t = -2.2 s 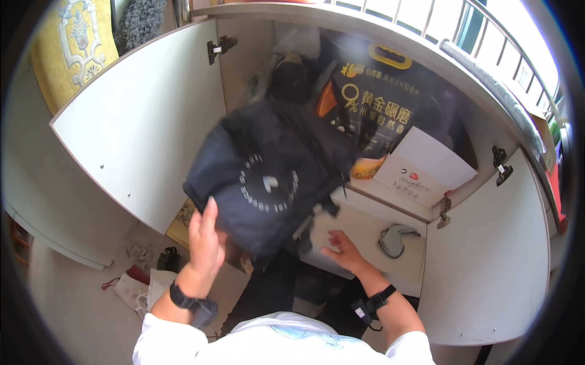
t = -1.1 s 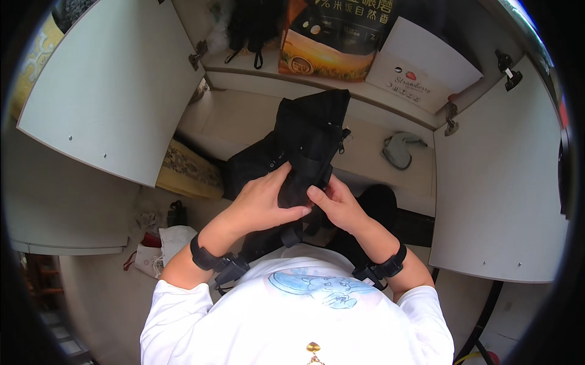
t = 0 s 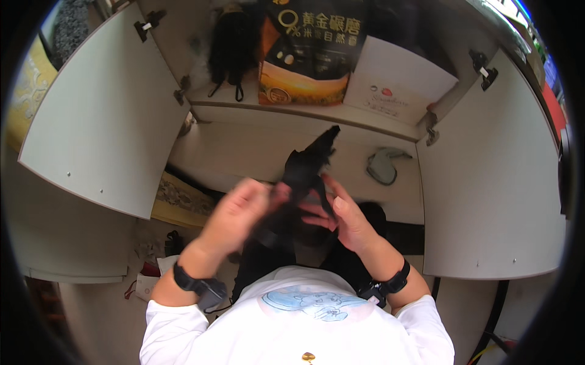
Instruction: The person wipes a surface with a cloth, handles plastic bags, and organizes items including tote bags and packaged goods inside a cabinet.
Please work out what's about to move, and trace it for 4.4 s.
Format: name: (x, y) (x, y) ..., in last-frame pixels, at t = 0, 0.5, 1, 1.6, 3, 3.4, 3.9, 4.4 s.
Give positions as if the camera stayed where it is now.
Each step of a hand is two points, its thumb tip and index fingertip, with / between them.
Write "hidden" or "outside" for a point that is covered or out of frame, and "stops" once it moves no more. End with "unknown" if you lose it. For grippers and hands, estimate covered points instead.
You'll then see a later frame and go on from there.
black tote bag with white heart logo: (297, 182) (343, 174) (347, 196) (341, 200) (347, 185) (354, 184) stops
pair of folded black umbrellas: (233, 47) (233, 47) (235, 40) (233, 40) (205, 121) (239, 186) (255, 194) (251, 193)
left hand: (266, 195)/(274, 197) (245, 115)/(243, 110) (252, 77)/(231, 66) (244, 76)/(232, 71) (200, 178)/(200, 177) (236, 243)/(232, 231) (265, 246)/(253, 241) (246, 228)/(243, 218)
right hand: (333, 198)/(320, 186) (371, 176)/(372, 165) (368, 181)/(375, 174) (367, 182)/(373, 175) (367, 176)/(375, 164) (261, 216)/(273, 197) (269, 212)/(269, 216) (266, 198)/(261, 197)

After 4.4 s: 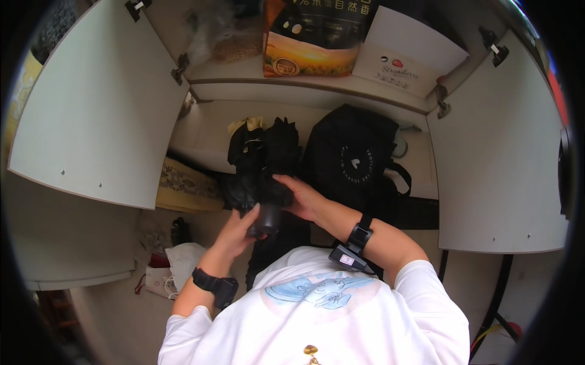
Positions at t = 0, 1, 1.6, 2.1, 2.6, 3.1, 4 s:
pair of folded black umbrellas: (263, 172) (456, 220) hidden (517, 241) (477, 165) (473, 157) hidden
left hand: (259, 210)/(254, 199) (298, 269)/(309, 238) (470, 346)/(495, 313) (413, 199)/(417, 171) (323, 189)/(305, 174) (309, 198)/(302, 188) (295, 156)/(297, 151)
right hand: (277, 177)/(271, 176) (353, 293)/(359, 242) (494, 319)/(499, 303) (508, 241)/(507, 230) (466, 164)/(470, 169) (462, 165)/(467, 167) (397, 215)/(393, 211)

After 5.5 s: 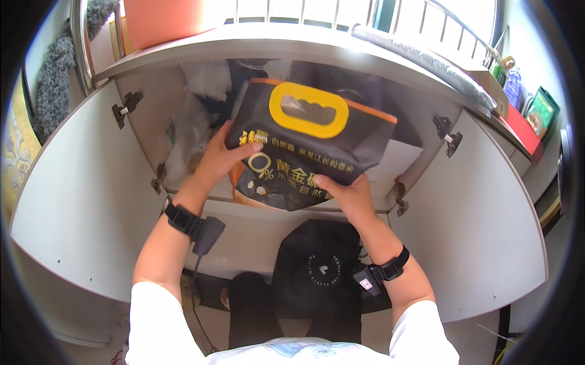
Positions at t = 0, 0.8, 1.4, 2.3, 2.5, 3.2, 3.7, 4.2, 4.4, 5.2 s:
black tote bag with white heart logo: (320, 265) (320, 265) (320, 265) (320, 265) (320, 265) (318, 277) (276, 278) (240, 287) (257, 284) (319, 263)
black and orange rice bag with yellow handle: (302, 151) (250, 298) (190, 352) (183, 299) (179, 291) (174, 287) stops
gray-green cloth: (362, 237) (362, 237) (362, 237) (362, 237) (362, 237) (362, 237) (362, 237) (358, 236) (350, 253) (359, 249)
left hand: (260, 146)/(248, 124) (210, 299)/(189, 276) (188, 361)/(178, 356) (175, 292)/(164, 285) (190, 288)/(176, 284) (249, 299)/(246, 287) (239, 280)/(234, 263) (207, 301)/(201, 289) (221, 296)/(215, 282) (256, 250)/(257, 232)
right hand: (319, 175)/(331, 157) (287, 288)/(282, 272) (224, 345)/(220, 342) (210, 298)/(212, 288) (221, 311)/(218, 297) (346, 295)/(367, 276) (326, 303)/(323, 284) (347, 250)/(355, 236) (347, 245)/(353, 240) (348, 248)/(354, 241)

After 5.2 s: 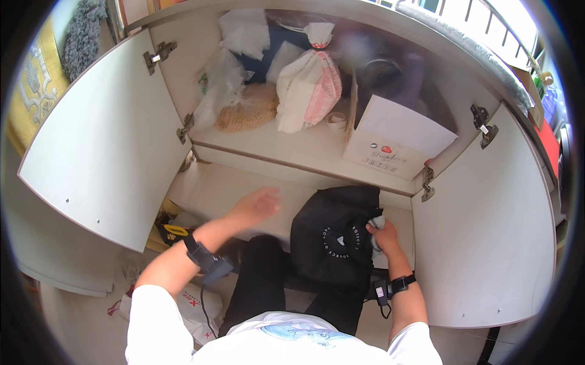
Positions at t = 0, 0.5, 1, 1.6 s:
black tote bag with white heart logo: (335, 237) (330, 243) (341, 245) (345, 247)
gray-green cloth: (378, 230) (370, 241) (375, 242) (377, 239)
left hand: (276, 211)/(279, 193) (286, 102)/(278, 80) (256, 132)/(252, 115) (219, 111)/(218, 86)
right hand: (367, 227)/(374, 222) (357, 237)/(369, 230) (363, 237)/(373, 232) (366, 238)/(374, 233)

